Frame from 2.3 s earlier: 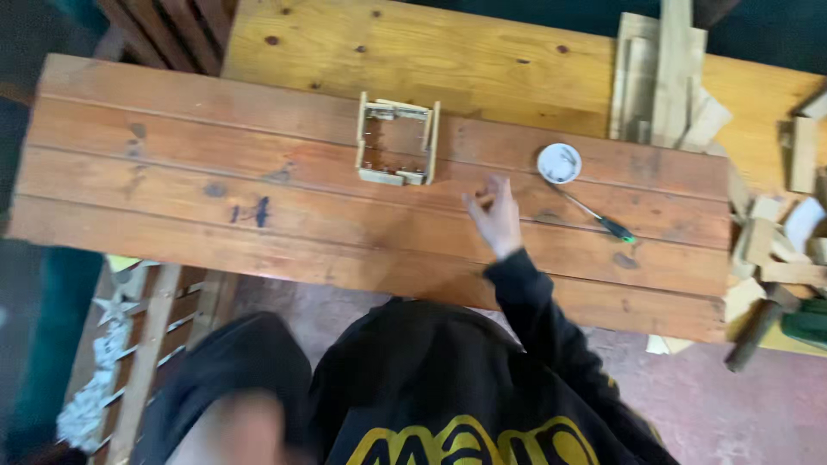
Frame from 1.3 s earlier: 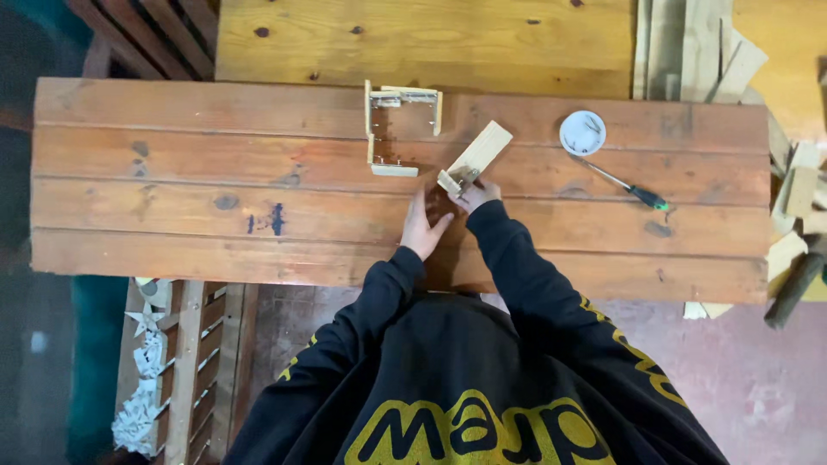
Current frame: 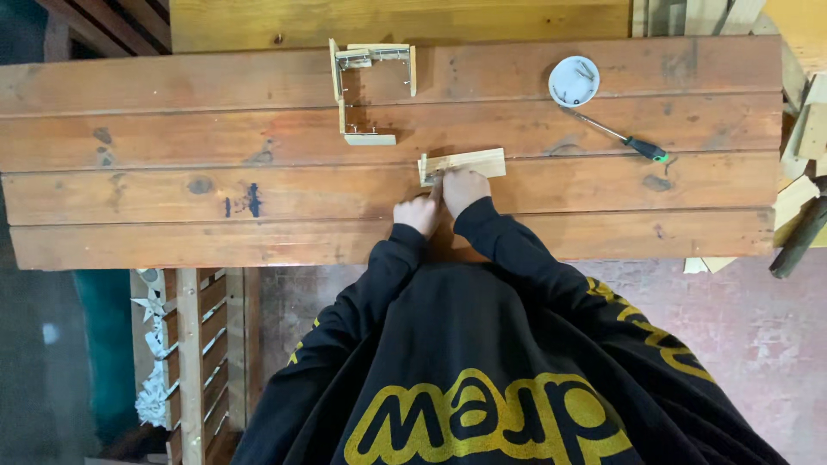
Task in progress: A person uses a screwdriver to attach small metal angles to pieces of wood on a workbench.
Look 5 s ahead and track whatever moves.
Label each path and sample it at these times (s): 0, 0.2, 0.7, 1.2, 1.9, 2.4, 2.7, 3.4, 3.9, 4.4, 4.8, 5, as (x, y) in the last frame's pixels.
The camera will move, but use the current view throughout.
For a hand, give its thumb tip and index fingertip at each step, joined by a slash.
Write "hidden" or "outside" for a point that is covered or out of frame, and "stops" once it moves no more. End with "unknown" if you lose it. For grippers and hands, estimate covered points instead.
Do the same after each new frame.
screwdriver with black and green handle: (620, 137) (620, 137) (625, 137) (560, 182) (484, 192) (458, 185) (425, 189) (445, 192) (560, 167) (593, 145) stops
left hand: (438, 210)/(440, 190) (438, 207)/(438, 187) (447, 186)/(442, 174) (452, 181)/(451, 173) (450, 180)/(453, 175) (452, 178)/(455, 173) (451, 178)/(455, 172) (452, 178)/(457, 171) (457, 176)/(455, 172) (477, 200)/(480, 197) (479, 203)/(481, 201) (477, 201)/(477, 194)
right hand: (450, 179)/(453, 186) (450, 179)/(452, 182) (584, 148)/(611, 136) (566, 190)/(576, 179) (510, 191)/(509, 186) (470, 155)/(511, 172) (465, 169)/(477, 167) (473, 181)/(480, 162) (577, 182)/(584, 171) (492, 206)/(496, 194) (489, 205)/(494, 203) (518, 166)/(524, 166)

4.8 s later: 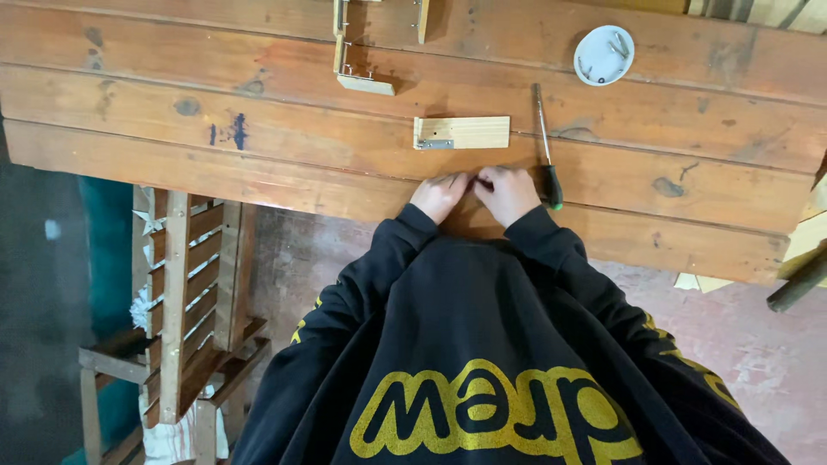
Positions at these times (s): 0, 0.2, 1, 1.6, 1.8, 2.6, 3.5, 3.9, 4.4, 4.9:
long rectangular wood piece: (464, 132) (464, 132) (464, 132) (464, 132) (460, 133) (492, 155) (657, 176) (654, 178) (586, 184) (516, 206)
small square wood piece: (416, 132) (416, 132) (416, 132) (407, 130) (408, 136) (375, 139) (438, 141) (436, 141) (433, 137) (431, 143)
small metal angle bracket: (434, 143) (434, 143) (434, 143) (425, 142) (429, 145) (399, 147) (431, 156) (426, 156) (422, 149) (420, 150)
left hand: (465, 178)/(468, 177) (464, 175)/(465, 168) (420, 159)/(401, 117) (415, 152)/(408, 107) (420, 151)/(413, 112) (401, 150)/(383, 112) (437, 161)/(429, 143) (429, 160)/(422, 136) (408, 148)/(405, 133) (434, 213)/(444, 186)
right hand: (475, 182)/(481, 181) (515, 146)/(521, 147) (515, 155)/(507, 140) (529, 105)/(525, 86) (460, 163)/(463, 142) (488, 167)/(502, 137) (626, 212)/(646, 196) (627, 190)/(661, 159) (564, 204)/(591, 163) (503, 222)/(538, 175)

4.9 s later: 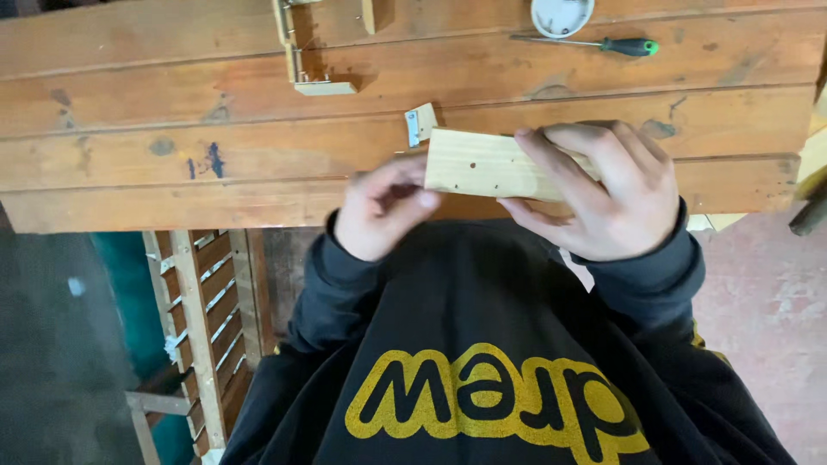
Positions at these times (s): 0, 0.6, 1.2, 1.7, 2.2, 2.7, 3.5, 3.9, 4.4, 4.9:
screwdriver with black and green handle: (589, 44) (589, 44) (589, 44) (589, 44) (589, 44) (587, 51) (471, 105) (448, 105) (432, 96) (408, 94)
long rectangular wood piece: (510, 167) (444, 188) (463, 182) (624, 121) (628, 110) stops
small square wood piece: (421, 123) (421, 123) (421, 123) (421, 123) (426, 123) (422, 114) (418, 111) (409, 110) stops
left hand: (431, 193)/(436, 164) (422, 218)/(411, 189) (433, 205)/(426, 172) (382, 170)/(374, 137) (404, 150)/(413, 123) (421, 145)/(420, 123) (429, 148)/(419, 115) (427, 151)/(418, 111) stops
right hand: (503, 188)/(530, 130) (458, 198)/(475, 148) (476, 194)/(499, 142) (620, 137)/(629, 98) (542, 133)/(548, 111) (617, 65)/(620, 49) (474, 95)/(487, 93) (446, 98)/(465, 96) (430, 99)/(441, 76) (424, 92)/(413, 82)

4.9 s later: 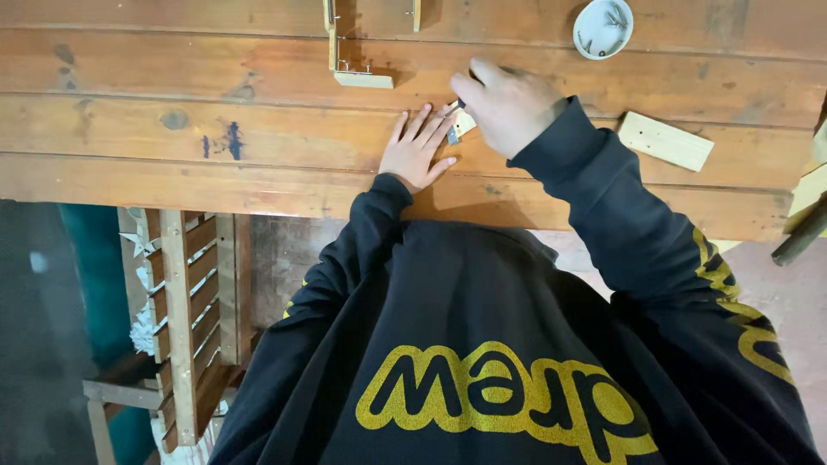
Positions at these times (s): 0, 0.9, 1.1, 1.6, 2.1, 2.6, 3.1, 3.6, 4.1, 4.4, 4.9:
screwdriver with black and green handle: (461, 102) hidden hidden hidden (513, 121) (540, 122) (555, 107) stops
right hand: (479, 102)/(471, 91) (441, 105)/(467, 88) (468, 108)/(460, 86) (461, 94)/(457, 82) (513, 115)/(534, 116) (534, 145)/(551, 128) (446, 121)/(446, 121) (450, 124)/(437, 119) (521, 94)/(511, 86) (472, 133)/(472, 127) (464, 136)/(469, 130)

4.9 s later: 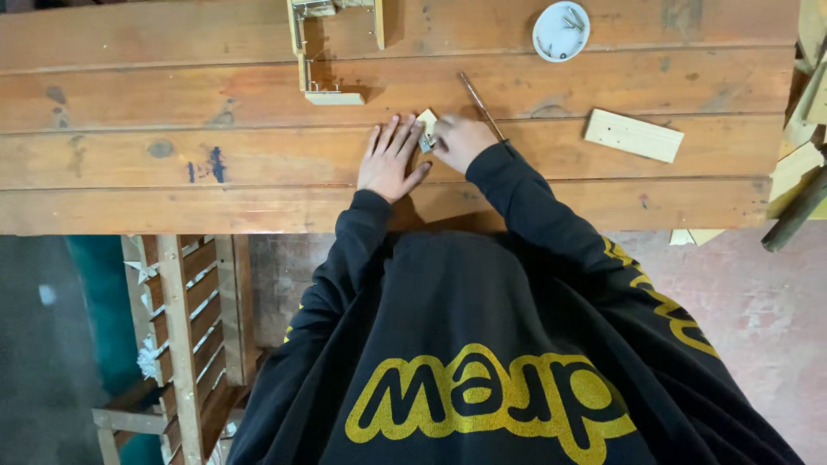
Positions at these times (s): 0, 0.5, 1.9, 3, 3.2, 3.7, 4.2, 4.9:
screwdriver with black and green handle: (486, 114) (486, 114) (428, 151) (413, 158) (401, 162) (406, 153) (371, 167) (365, 139)
small square wood piece: (428, 125) (420, 129) (408, 140) stops
left hand: (432, 166)/(422, 124) (417, 156)/(417, 129) (425, 144)/(422, 139) stops
right hand: (437, 143)/(441, 137) (553, 50)/(559, 42) (467, 147)/(471, 144) (461, 146)/(464, 144) (448, 146)/(453, 138) (433, 121)/(474, 123) (423, 131)/(426, 108) (442, 134)/(421, 120)

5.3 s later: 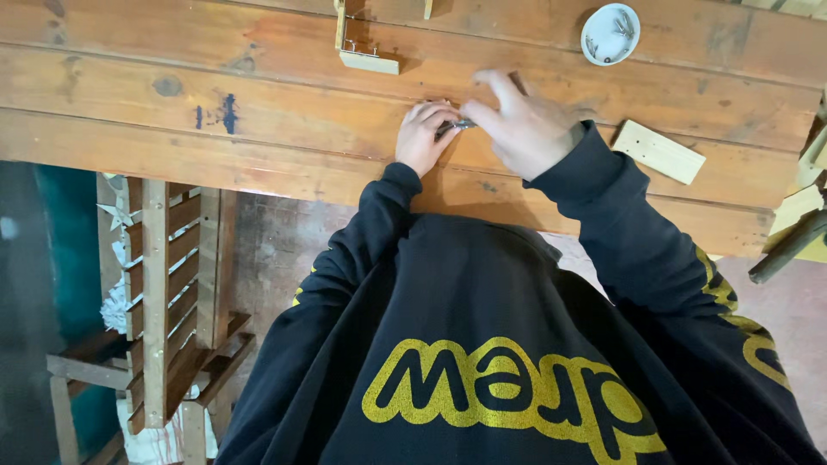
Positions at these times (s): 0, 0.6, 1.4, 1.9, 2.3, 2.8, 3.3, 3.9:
screwdriver with black and green handle: (521, 107) (551, 123) (537, 107) stops
small metal angle bracket: (461, 124) (465, 123) (465, 122) (471, 130) (477, 127) (491, 131) (432, 135) (356, 141)
left hand: (460, 125)/(457, 121) (464, 125)/(458, 120) (458, 121)/(450, 121) (460, 134)/(464, 130) (472, 130)/(471, 123) (468, 125)/(469, 116) (418, 134)/(410, 130) (357, 143)/(351, 135)
right hand: (505, 123)/(481, 106) (556, 150)/(569, 140) (471, 133)/(475, 124) (472, 134)/(478, 133) (484, 126)/(491, 129) (506, 120)/(512, 117) (534, 88)/(538, 91) (378, 139)/(383, 141)

